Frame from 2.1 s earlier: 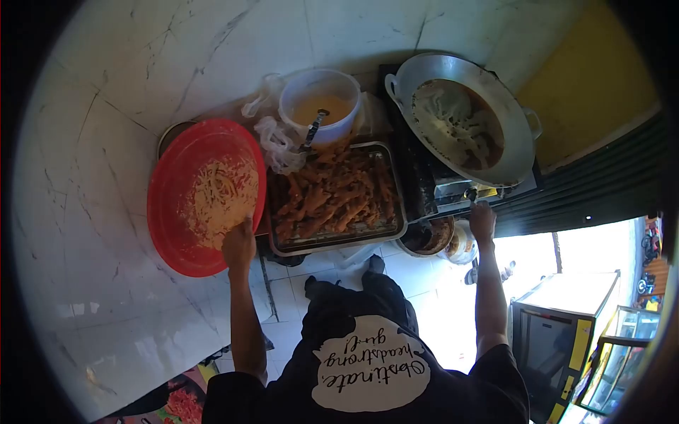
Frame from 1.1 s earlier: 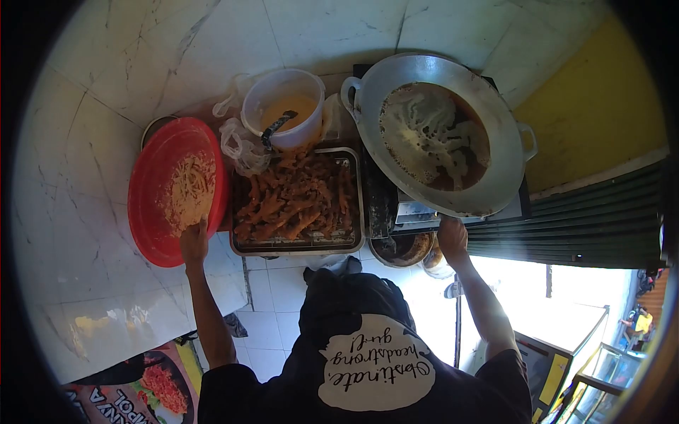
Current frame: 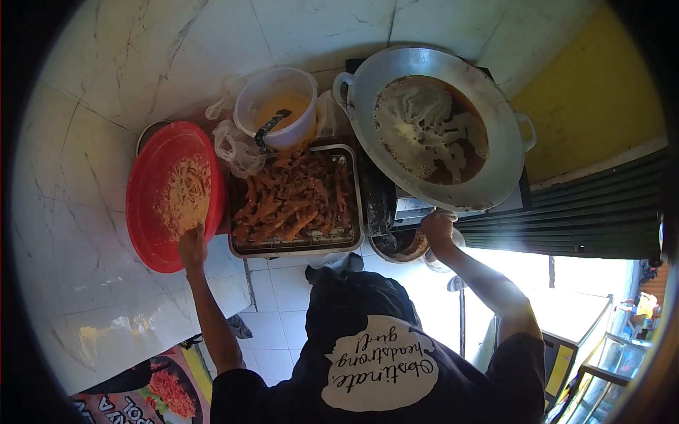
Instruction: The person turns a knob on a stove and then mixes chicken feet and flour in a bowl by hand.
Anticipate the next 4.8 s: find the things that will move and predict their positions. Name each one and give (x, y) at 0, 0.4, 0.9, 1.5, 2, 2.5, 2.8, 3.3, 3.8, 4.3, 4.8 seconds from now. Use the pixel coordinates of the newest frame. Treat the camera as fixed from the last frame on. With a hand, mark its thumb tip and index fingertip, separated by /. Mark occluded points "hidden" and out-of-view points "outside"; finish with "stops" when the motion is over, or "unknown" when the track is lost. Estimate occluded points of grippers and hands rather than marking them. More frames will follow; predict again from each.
right hand: (436, 222)/(438, 215) (438, 220)/(440, 214) (437, 220)/(437, 220) (442, 216)/(444, 217) (442, 215)/(448, 212) (440, 214)/(449, 212) (442, 215)/(448, 209) (447, 217)/(447, 208) (447, 218)/(446, 208) (447, 219)/(447, 206) (449, 218)/(453, 209)

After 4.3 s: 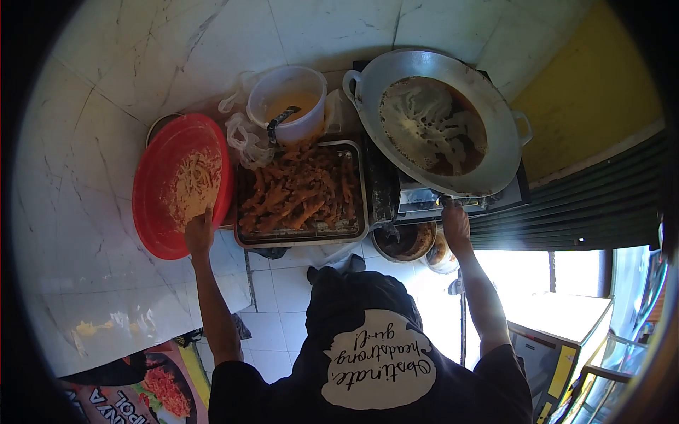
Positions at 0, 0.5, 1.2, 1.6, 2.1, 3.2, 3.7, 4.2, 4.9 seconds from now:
flour-coated chicken foot: hidden hidden hidden hidden hidden (200, 209) (199, 213) (204, 225) (201, 217)
left hand: (209, 205)/(208, 222) (209, 204)/(209, 221) (208, 207)/(208, 222) (204, 216)/(210, 226) (180, 241)/(182, 249) (198, 206)/(201, 206) (189, 210)/(194, 213) (200, 224)/(204, 229) (195, 218)/(200, 216)
right hand: (449, 212)/(449, 199) (451, 209)/(455, 201) (477, 220)/(479, 209) (380, 253)/(382, 233) (192, 226)/(189, 218) (201, 209)/(203, 205) (205, 210)/(209, 209) (207, 219)/(213, 219) (205, 214)/(205, 213)

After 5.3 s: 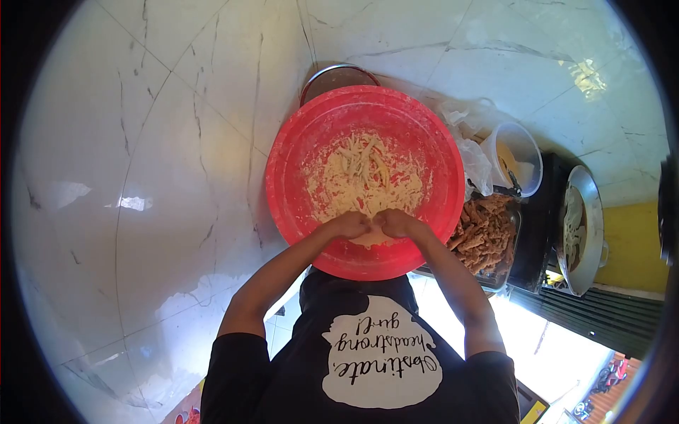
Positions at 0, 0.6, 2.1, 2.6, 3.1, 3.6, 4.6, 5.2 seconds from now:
flour-coated chicken foot: (372, 225) (369, 226) (370, 224) (373, 236) (372, 234) (371, 225) (368, 235) (370, 238)
left hand: (369, 227)/(367, 222) (364, 244)/(367, 232) (366, 235)/(367, 226) (366, 244)/(371, 237) (363, 251)/(368, 244) (364, 238)/(361, 227) (362, 238)/(357, 237) (364, 245)/(362, 239)
right hand: (386, 225)/(376, 221) (381, 225)/(374, 223) (380, 224)/(375, 222) (385, 228)/(377, 228) (380, 228)/(377, 229) (383, 225)/(376, 222) (380, 231)/(374, 225) (377, 249)/(374, 240)

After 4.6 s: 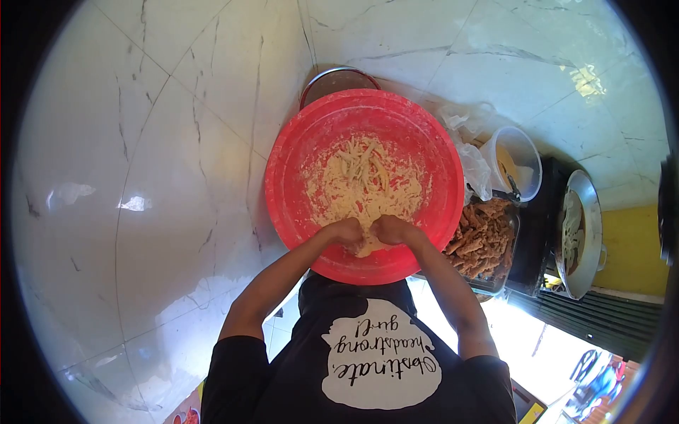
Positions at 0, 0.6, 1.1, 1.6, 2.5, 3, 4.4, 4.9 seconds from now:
left hand: (361, 242)/(356, 241) (363, 249)/(361, 243) (356, 236)/(353, 223) (363, 248)/(363, 235) (365, 256)/(366, 246) (361, 225)/(358, 226) (358, 229)/(352, 223) (363, 234)/(367, 219)
right hand: (380, 235)/(373, 229) (377, 253)/(373, 244) (376, 234)/(373, 226) (379, 247)/(371, 240) (380, 249)/(377, 240) (380, 232)/(379, 225) (377, 235)/(375, 225) (382, 244)/(374, 234)

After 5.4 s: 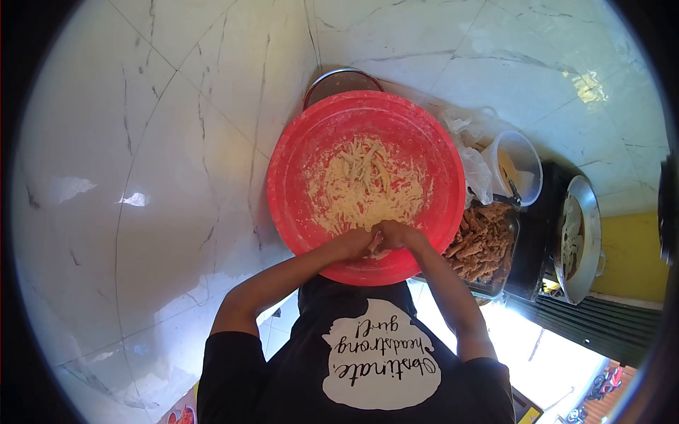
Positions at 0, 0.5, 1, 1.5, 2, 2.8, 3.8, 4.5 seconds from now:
flour-coated chicken foot: (376, 242) (373, 244) (370, 227) (372, 245) (374, 239) (373, 229) (372, 234) (372, 245)
left hand: (371, 256)/(367, 245) (367, 250)/(364, 245) (360, 234)/(352, 226) (365, 256)/(368, 246) (367, 248)/(366, 242) (366, 239)/(366, 232) (367, 248)/(369, 240) (365, 257)/(368, 244)
right hand: (379, 252)/(374, 239) (381, 247)/(375, 241) (384, 226)/(383, 219) (382, 250)/(376, 242) (381, 250)/(378, 235) (386, 232)/(379, 224) (382, 242)/(380, 234) (382, 251)/(378, 238)

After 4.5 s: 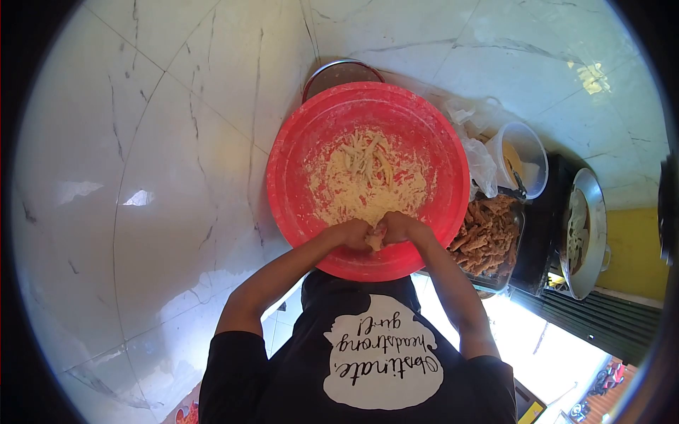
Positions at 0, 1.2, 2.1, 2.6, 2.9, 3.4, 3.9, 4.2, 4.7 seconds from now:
flour-coated chicken foot: (375, 240) (378, 235) (375, 219) (375, 226) (377, 240) (375, 229) (379, 219) (376, 236) (375, 240)
left hand: (368, 251)/(371, 238) (369, 246)/(369, 235) (368, 222)/(363, 218) (371, 230)/(369, 221) (372, 247)/(371, 240) (365, 236)/(365, 229) (372, 239)/(374, 233) (368, 248)/(372, 234) (369, 241)/(372, 236)
right hand: (385, 245)/(381, 232) (390, 245)/(383, 231) (388, 226)/(383, 218) (389, 235)/(382, 225) (383, 253)/(380, 238) (383, 239)/(381, 230) (393, 218)/(387, 213) (388, 236)/(383, 227) (383, 249)/(383, 237)

